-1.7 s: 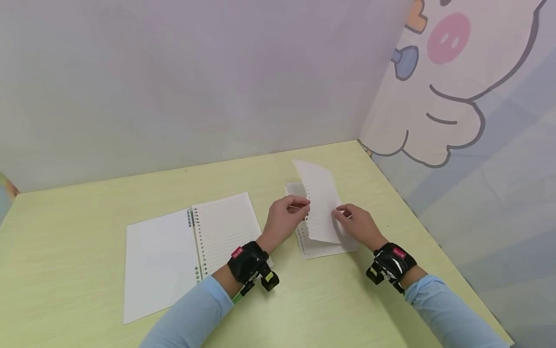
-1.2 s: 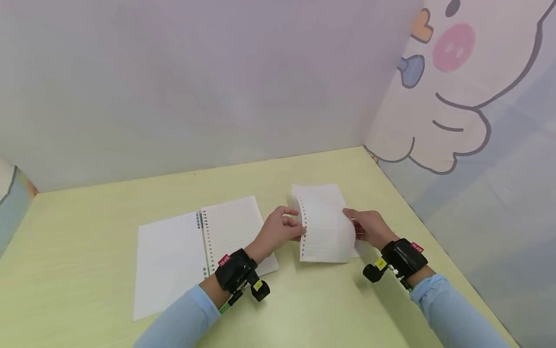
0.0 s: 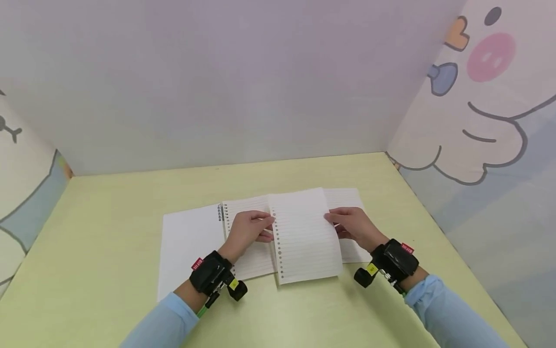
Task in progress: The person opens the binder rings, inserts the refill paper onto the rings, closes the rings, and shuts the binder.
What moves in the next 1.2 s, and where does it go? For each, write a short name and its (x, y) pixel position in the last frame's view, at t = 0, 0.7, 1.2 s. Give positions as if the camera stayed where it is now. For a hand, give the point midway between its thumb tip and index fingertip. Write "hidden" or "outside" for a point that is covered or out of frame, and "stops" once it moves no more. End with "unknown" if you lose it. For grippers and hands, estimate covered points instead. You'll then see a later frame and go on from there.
lined refill sheet: (305, 236) (266, 235) (255, 235)
left hand: (277, 218) (238, 219) (228, 219)
right hand: (329, 214) (292, 214) (279, 215)

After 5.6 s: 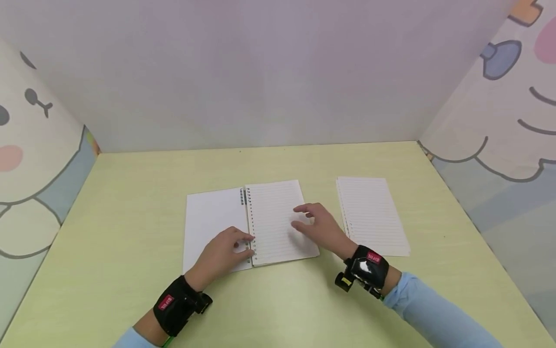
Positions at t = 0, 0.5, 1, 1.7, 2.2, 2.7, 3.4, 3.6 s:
right hand: (295, 218) (261, 246) (260, 248) (264, 253) (264, 256) (263, 251) (267, 248) (281, 238)

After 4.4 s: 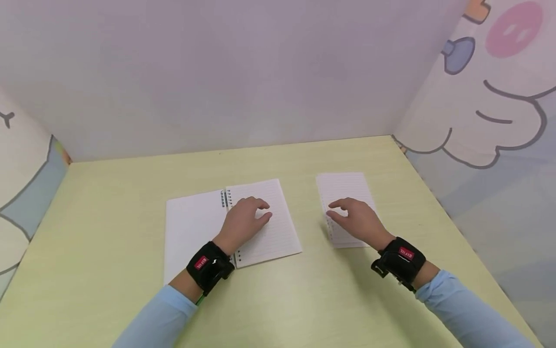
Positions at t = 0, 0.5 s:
left hand: (274, 212) (294, 207)
right hand: (332, 210) (367, 206)

